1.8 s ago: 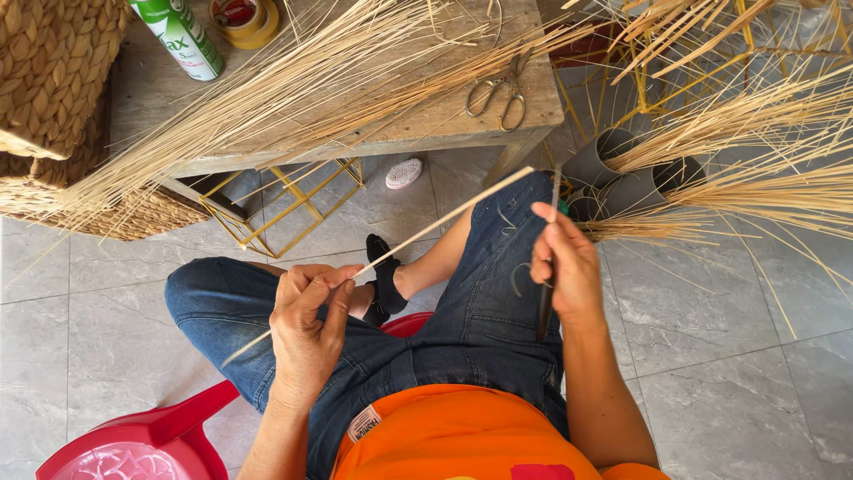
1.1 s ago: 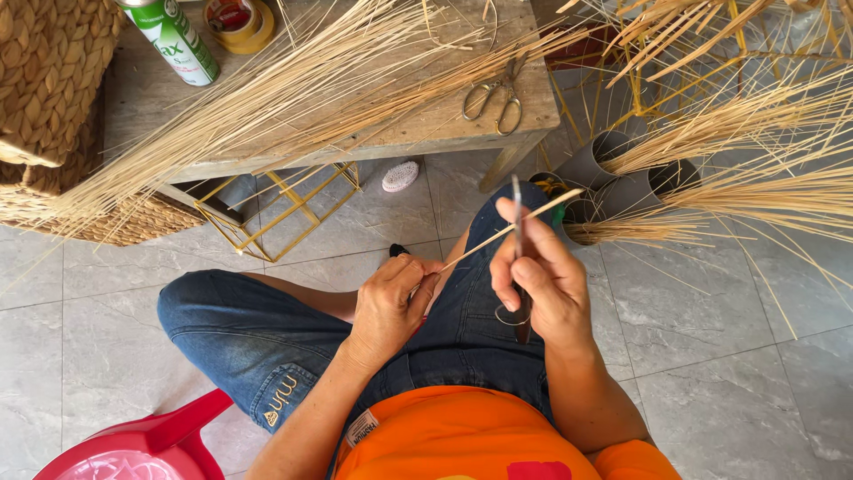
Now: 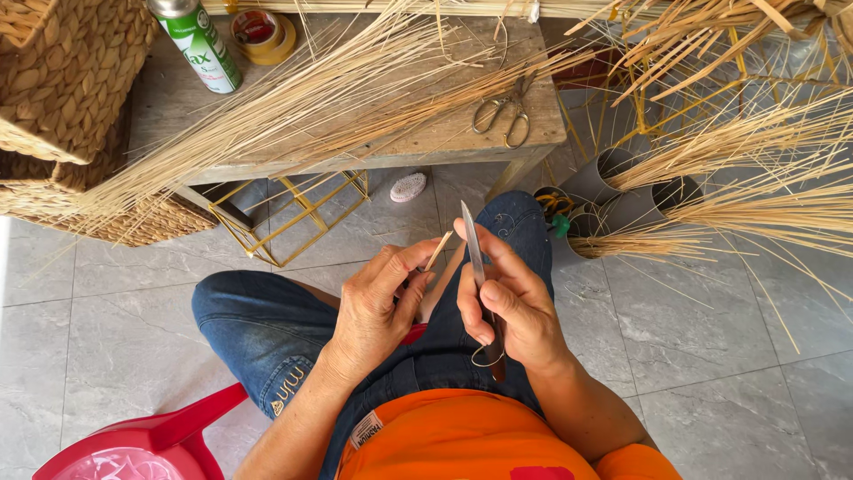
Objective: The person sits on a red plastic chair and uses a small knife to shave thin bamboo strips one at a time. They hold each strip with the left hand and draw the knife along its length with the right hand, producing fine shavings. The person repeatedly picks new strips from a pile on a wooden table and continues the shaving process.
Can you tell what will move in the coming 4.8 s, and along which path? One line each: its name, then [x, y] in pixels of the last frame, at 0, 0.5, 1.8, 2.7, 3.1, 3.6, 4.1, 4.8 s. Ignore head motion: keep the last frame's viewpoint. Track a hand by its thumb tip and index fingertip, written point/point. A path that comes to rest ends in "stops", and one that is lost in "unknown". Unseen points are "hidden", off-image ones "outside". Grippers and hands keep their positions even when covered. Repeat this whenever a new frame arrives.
small knife with dark handle: [482, 289] [475, 293] [477, 297] [476, 288] [477, 283] [471, 288] [470, 284] [458, 282]
thin bamboo strip: [431, 263] [442, 259] [449, 255] [455, 250] [456, 250] [453, 254] [453, 251] [441, 262]
left hand: [429, 276]/[436, 242] [441, 275]/[446, 232] [451, 270]/[453, 231] [445, 262]/[456, 225] [454, 262]/[457, 227] [453, 260]/[460, 228] [444, 261]/[458, 233] [432, 260]/[422, 221]
right hand: [492, 287]/[464, 227] [487, 290]/[463, 231] [491, 294]/[464, 243] [489, 284]/[471, 238] [491, 277]/[471, 239] [483, 287]/[460, 247] [484, 277]/[465, 252] [462, 271]/[444, 242]

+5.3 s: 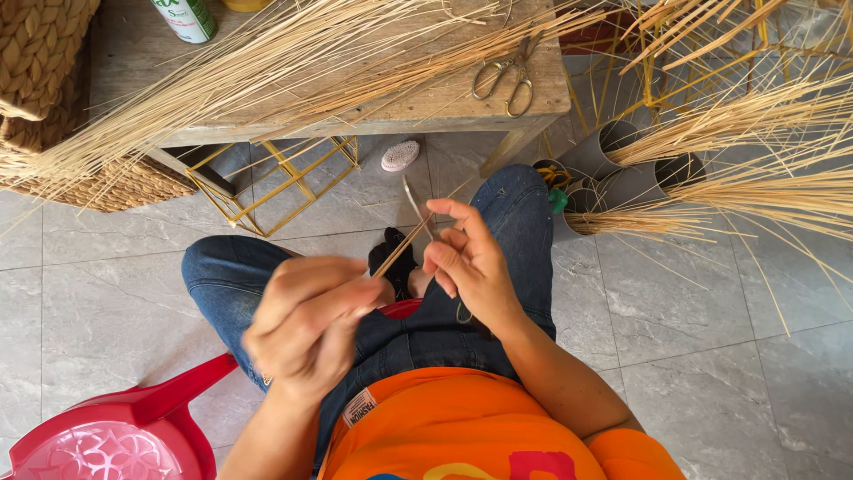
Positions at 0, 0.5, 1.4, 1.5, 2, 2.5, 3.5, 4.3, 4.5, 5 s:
small knife with dark handle: [437, 243] [460, 220] [469, 219] [467, 221] [462, 210] [462, 216] [456, 219] [437, 238] [426, 245] [415, 242]
thin bamboo strip: [401, 249] [419, 231] [491, 161] [491, 160] [470, 153] [479, 156] [472, 165] [472, 157] [474, 154] [460, 173]
left hand: [380, 296]/[367, 286] [353, 344]/[338, 327] [383, 289]/[392, 261] [381, 286]/[388, 266] [376, 282]/[385, 261] [379, 278]/[383, 261] [387, 276]/[385, 276] [394, 267]/[387, 268] [387, 266]/[382, 269] [385, 257]/[383, 258]
right hand: [431, 250]/[431, 211] [455, 223]/[467, 177] [451, 226]/[489, 168] [449, 228]/[494, 166] [444, 213]/[492, 150] [445, 219]/[488, 156] [444, 226]/[448, 196] [431, 240]/[428, 210] [417, 253]/[419, 219] [420, 244]/[421, 211]

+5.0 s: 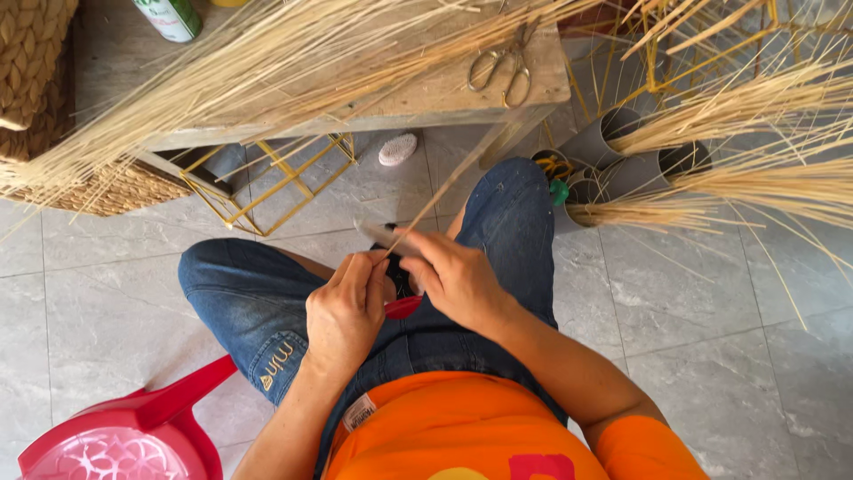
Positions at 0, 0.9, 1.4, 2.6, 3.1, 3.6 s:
small knife with dark handle: [411, 249] [552, 154] [500, 234] [565, 171] [498, 225] [501, 202]
thin bamboo strip: [453, 179] [452, 206] [437, 158] [389, 193] [388, 158] [468, 195]
left hand: [380, 267]/[378, 268] [363, 280]/[359, 285] [369, 284]/[374, 285] [328, 304]/[329, 294] [343, 262]/[341, 251] [371, 282]/[373, 267]
right hand: [416, 252]/[416, 218] [516, 162]/[512, 166] [489, 215]/[481, 192] [550, 136]/[547, 126] [485, 185]/[469, 180] [479, 183]/[470, 181]

